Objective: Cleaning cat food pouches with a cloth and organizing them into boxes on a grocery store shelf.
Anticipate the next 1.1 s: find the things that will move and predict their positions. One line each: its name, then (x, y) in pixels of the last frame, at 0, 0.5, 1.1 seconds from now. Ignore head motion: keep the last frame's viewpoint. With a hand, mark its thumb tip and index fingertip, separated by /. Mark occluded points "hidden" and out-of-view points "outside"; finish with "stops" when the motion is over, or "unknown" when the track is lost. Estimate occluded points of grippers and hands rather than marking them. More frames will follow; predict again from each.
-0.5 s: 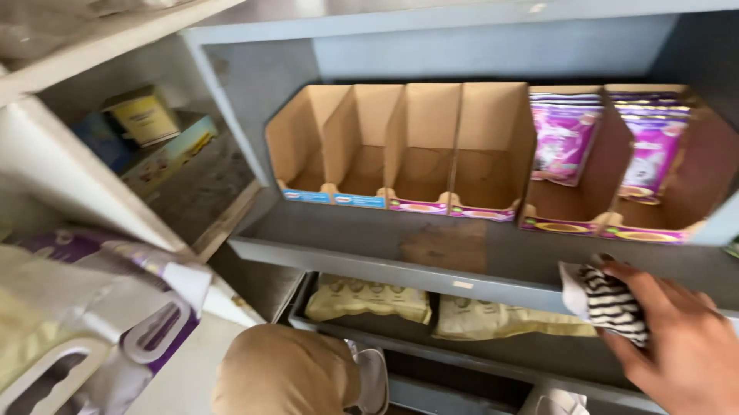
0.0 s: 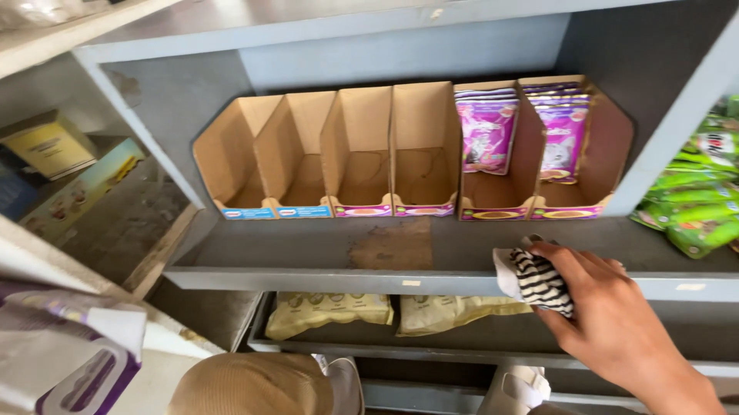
black and white striped cloth: (533, 279) (519, 271) hidden
right hand: (550, 314)/(539, 248) (533, 303)/(538, 253) (546, 300)/(551, 275)

